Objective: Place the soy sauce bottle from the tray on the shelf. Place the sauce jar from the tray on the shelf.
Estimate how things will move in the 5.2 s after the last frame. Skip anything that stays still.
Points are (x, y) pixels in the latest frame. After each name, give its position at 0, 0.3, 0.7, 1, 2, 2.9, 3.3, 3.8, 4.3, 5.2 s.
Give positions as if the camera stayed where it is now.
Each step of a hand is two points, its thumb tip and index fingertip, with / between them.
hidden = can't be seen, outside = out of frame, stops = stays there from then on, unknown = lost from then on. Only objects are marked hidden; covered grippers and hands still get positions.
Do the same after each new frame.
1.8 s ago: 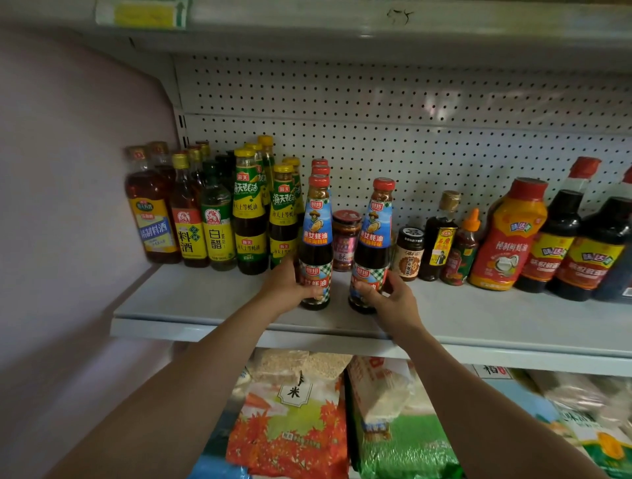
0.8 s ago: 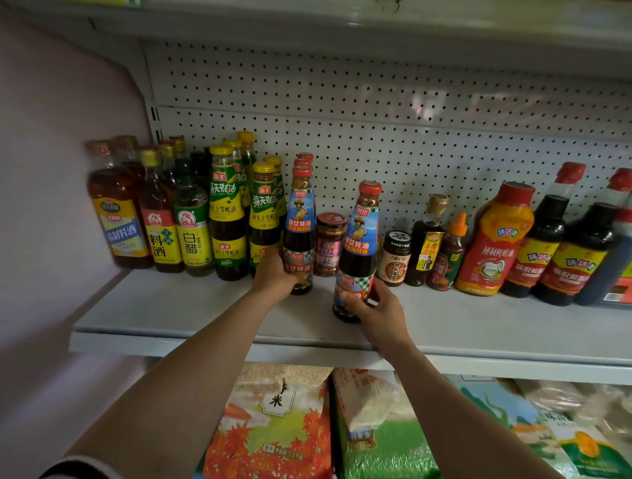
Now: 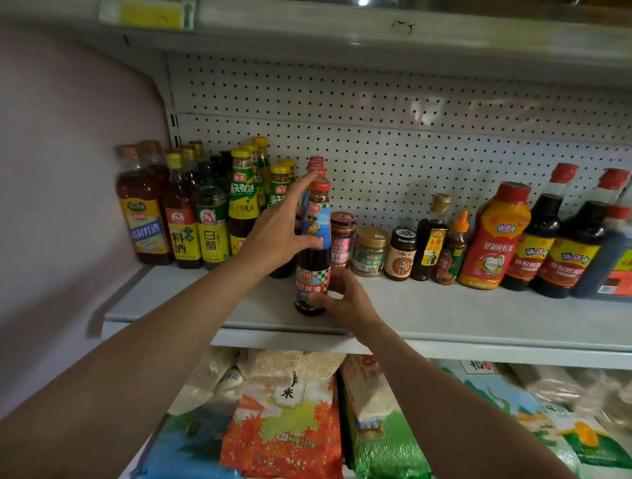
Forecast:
blue-label oyster sauce bottle: (314, 250) (314, 246) (313, 243) (310, 237) (309, 231) stops
left hand: (324, 246)/(317, 174) (324, 242)/(321, 176) (322, 236)/(317, 173) (318, 230)/(314, 169) (315, 224)/(310, 166) (357, 364)/(335, 339) outside/(364, 460) outside outside outside
right hand: (307, 295)/(322, 275) (307, 287)/(322, 270) (307, 281)/(322, 262) (306, 274)/(319, 259) (307, 269)/(322, 258) (409, 380)/(415, 338) outside/(447, 433) outside outside outside

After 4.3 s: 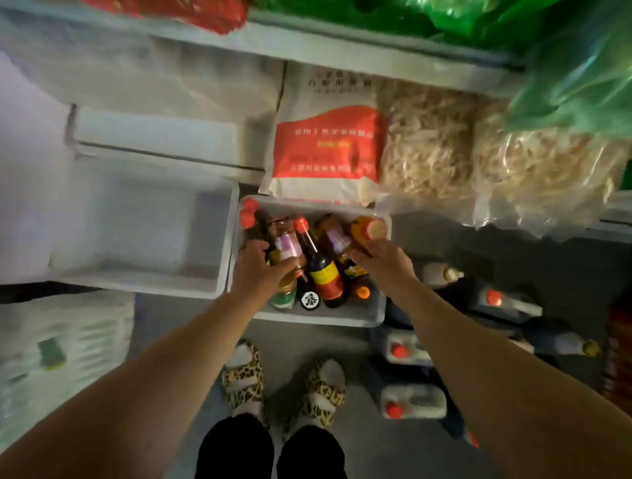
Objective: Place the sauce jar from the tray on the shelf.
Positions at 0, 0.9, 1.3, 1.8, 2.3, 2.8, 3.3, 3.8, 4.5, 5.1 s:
purple-label chili sauce jar: (287, 244) (285, 239) (285, 239) (283, 259) (176, 198) hidden hidden hidden hidden hidden
purple-label chili sauce jar: (335, 236) (332, 234) (335, 234) (331, 267) (423, 276) hidden hidden hidden hidden hidden
left hand: (304, 254)/(278, 251) (300, 249)/(281, 247) (306, 249)/(279, 245) (301, 276)/(293, 263) (239, 330)/(228, 227) unknown
right hand: (350, 249)/(358, 251) (333, 242)/(345, 239) (327, 250)/(349, 244) (326, 276)/(338, 277) (418, 336)/(411, 320) unknown

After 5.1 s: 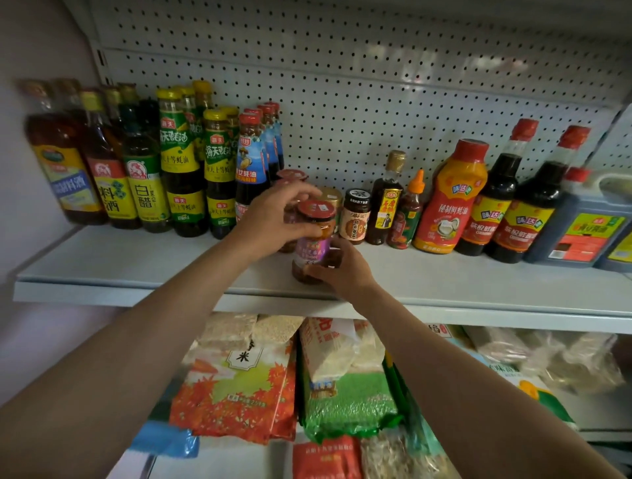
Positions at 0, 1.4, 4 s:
purple-label chili sauce jar: (313, 242) (284, 235) (289, 217)
left hand: (319, 233)/(319, 196) (286, 232)/(284, 200) (278, 228)/(273, 246)
right hand: (303, 268)/(320, 244) (282, 259)/(293, 237) (301, 137)/(298, 158)

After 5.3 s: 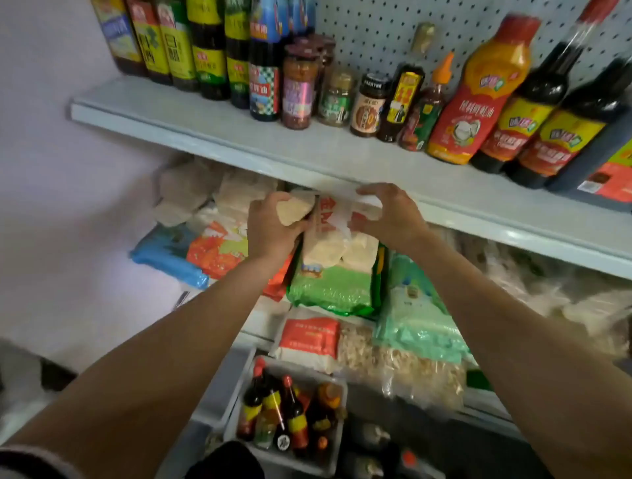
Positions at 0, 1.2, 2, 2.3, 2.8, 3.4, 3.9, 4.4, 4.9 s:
gold-lid green-label sesame paste jar: (266, 428) (266, 428) (266, 424) (266, 425) (267, 425) (268, 426) (274, 429) (285, 405) (306, 327)
black-lid dark sauce jar: (282, 439) (282, 439) (283, 439) (286, 439) (290, 436) (285, 441) (298, 453) (310, 427) (363, 360)
left hand: (308, 223)/(291, 200) (276, 416)/(264, 414) (276, 429)/(260, 415) (277, 429)/(259, 417) (277, 428)/(259, 416) (277, 430)/(264, 417) (277, 428)/(271, 421) (290, 393)/(288, 388) (312, 310)/(318, 305)
right hand: (347, 222)/(358, 193) (297, 432)/(302, 428) (274, 446)/(291, 432) (278, 444)/(292, 433) (296, 436)/(303, 427) (297, 437)/(294, 436) (301, 434)/(300, 438) (316, 408)/(311, 412) (370, 330)/(359, 331)

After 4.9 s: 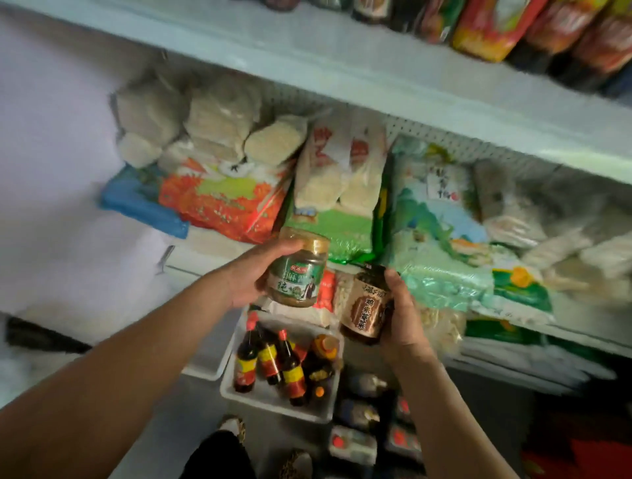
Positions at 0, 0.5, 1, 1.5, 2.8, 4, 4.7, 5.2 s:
gold-lid green-label sesame paste jar: (297, 269) (309, 38) outside outside outside outside (325, 1) (325, 1)
black-lid dark sauce jar: (367, 305) (438, 61) (387, 9) (388, 3) outside (381, 1) (371, 7) (371, 7)
left hand: (304, 246)/(312, 244) outside outside outside (326, 5)/outside outside (318, 58)/(295, 34) (317, 268)/(298, 244)
right hand: (377, 269)/(361, 275) outside outside outside outside outside (356, 81)/(376, 62) (350, 277)/(369, 259)

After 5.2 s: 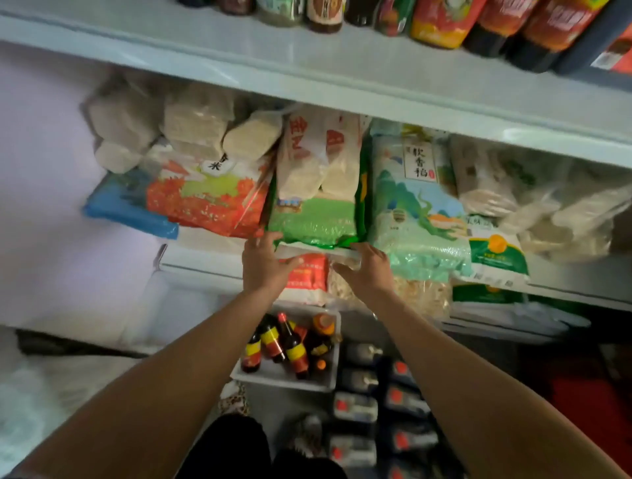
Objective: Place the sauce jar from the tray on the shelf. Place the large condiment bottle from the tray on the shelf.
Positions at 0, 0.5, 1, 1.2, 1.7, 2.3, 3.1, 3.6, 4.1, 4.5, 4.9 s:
slim gold-cap sesame oil bottle: (323, 348) (323, 348) (323, 348) (323, 348) (323, 348) (323, 348) (322, 346) (318, 335) (313, 258) (320, 37) outside
orange-nozzle chili sauce bottle: (320, 365) (320, 365) (320, 365) (320, 365) (322, 363) (328, 362) (329, 371) (335, 361) (365, 266) (447, 60) outside
left hand: (302, 260)/(283, 239) (299, 333)/(289, 319) (308, 349)/(303, 342) (309, 350)/(305, 344) (311, 347)/(308, 343) (326, 346)/(320, 335) (322, 353)/(319, 336) (323, 336)/(321, 331) (322, 252)/(322, 256) (327, 16)/(341, 23) outside
right hand: (334, 265)/(350, 246) (337, 328)/(346, 332) (323, 359)/(332, 357) (319, 361)/(325, 358) (318, 365)/(323, 361) (342, 352)/(339, 353) (342, 357)/(338, 359) (350, 344)/(345, 346) (390, 230)/(381, 237) outside/(496, 11) outside

